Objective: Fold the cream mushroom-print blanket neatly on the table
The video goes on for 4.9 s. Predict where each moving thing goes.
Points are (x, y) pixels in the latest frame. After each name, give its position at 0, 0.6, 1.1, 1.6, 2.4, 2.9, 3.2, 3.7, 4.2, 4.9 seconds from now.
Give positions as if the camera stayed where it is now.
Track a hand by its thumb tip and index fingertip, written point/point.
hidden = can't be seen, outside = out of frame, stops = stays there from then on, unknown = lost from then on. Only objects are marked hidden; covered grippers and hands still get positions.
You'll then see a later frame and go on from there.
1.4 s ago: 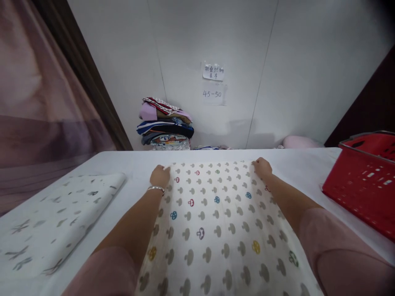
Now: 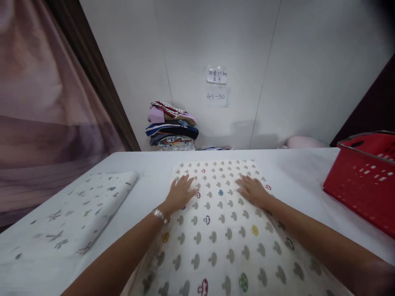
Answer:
left hand: (195, 192)/(193, 181) (191, 261)/(193, 235) outside outside outside outside outside outside outside outside
right hand: (239, 190)/(238, 182) (272, 238)/(264, 220) outside/(350, 284) outside outside outside outside outside/(341, 282) outside/(338, 284) outside/(336, 287)

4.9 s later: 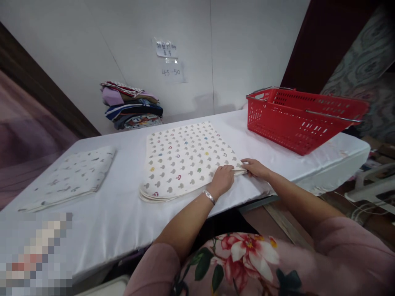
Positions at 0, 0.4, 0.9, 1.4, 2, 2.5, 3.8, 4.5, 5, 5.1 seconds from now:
left hand: (233, 175)/(234, 175) (232, 178)/(234, 175) (220, 177)/(222, 178) (221, 178)/(224, 178) (223, 179)/(223, 181) (220, 181)/(223, 181) (192, 191)/(194, 191) (189, 185)/(191, 188) (195, 189)/(196, 188) (196, 189)/(196, 189)
right hand: (241, 166)/(239, 163) (240, 167)/(239, 163) (242, 168)/(240, 162) (243, 168)/(241, 161) (244, 167)/(242, 161) (240, 175)/(234, 166) (226, 177)/(223, 178) (213, 181)/(208, 178) stops

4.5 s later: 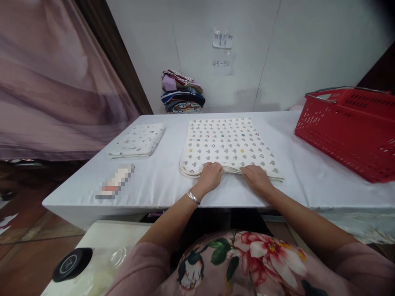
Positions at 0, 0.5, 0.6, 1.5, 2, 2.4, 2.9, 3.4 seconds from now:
left hand: (222, 170)/(222, 174) (226, 176)/(226, 175) (226, 176)/(226, 177) (226, 173)/(227, 174) (226, 174)/(227, 175) (227, 180)/(226, 181) (226, 180)/(227, 181) (226, 186)/(227, 186)
right hand: (244, 174)/(240, 170) (244, 174)/(239, 172) (244, 174)/(238, 172) (243, 175)/(238, 174) (243, 176)/(238, 175) (245, 169)/(240, 169) (223, 164)/(220, 156) (217, 148)/(217, 142)

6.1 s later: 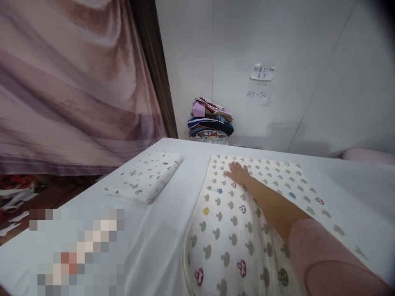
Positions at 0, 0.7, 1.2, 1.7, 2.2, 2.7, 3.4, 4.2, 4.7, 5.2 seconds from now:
cream mushroom-print blanket: hidden (255, 207) (261, 206) (255, 199) (257, 199) (258, 198) (257, 200) (258, 199) (271, 207) (277, 217)
right hand: (225, 171)/(228, 165) (275, 220)/(273, 205) outside outside outside outside outside outside outside outside

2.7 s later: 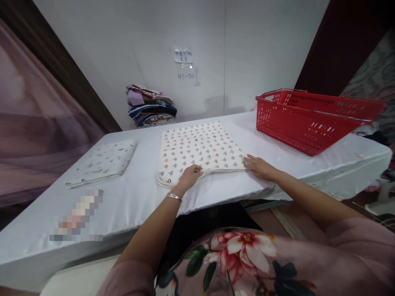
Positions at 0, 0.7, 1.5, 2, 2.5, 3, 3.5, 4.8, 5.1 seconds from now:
cream mushroom-print blanket: (199, 148) (199, 149) (201, 150) (207, 150) (205, 149) (205, 150) (203, 150) stops
left hand: (203, 173)/(202, 170) (206, 179)/(209, 179) (222, 176)/(226, 175) (219, 180)/(220, 177) (162, 182)/(159, 184) (165, 183)/(162, 184) (160, 184)/(160, 184) (156, 189)/(156, 188) (156, 188)/(155, 187)
right hand: (253, 170)/(244, 168) (253, 166)/(247, 165) (257, 168)/(250, 165) (230, 182)/(222, 175) (189, 181)/(183, 179) (169, 185)/(164, 180) (167, 186)/(163, 186) (189, 180)/(183, 178) (200, 172)/(197, 166)

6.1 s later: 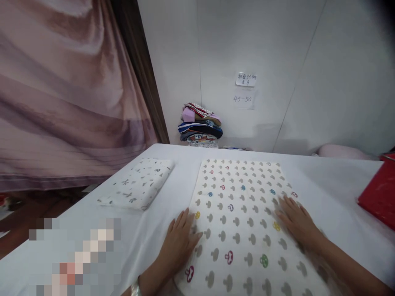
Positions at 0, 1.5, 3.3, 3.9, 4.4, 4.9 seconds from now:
cream mushroom-print blanket: (248, 210) (250, 209) (285, 251) (291, 188) (268, 148) (242, 195)
left hand: (197, 234)/(195, 215) (189, 233)/(182, 215) (177, 221)/(184, 215) (201, 118)/(199, 115) (186, 137)/(188, 134) (176, 249)/(184, 245)
right hand: (278, 213)/(278, 201) outside/(276, 269) unknown

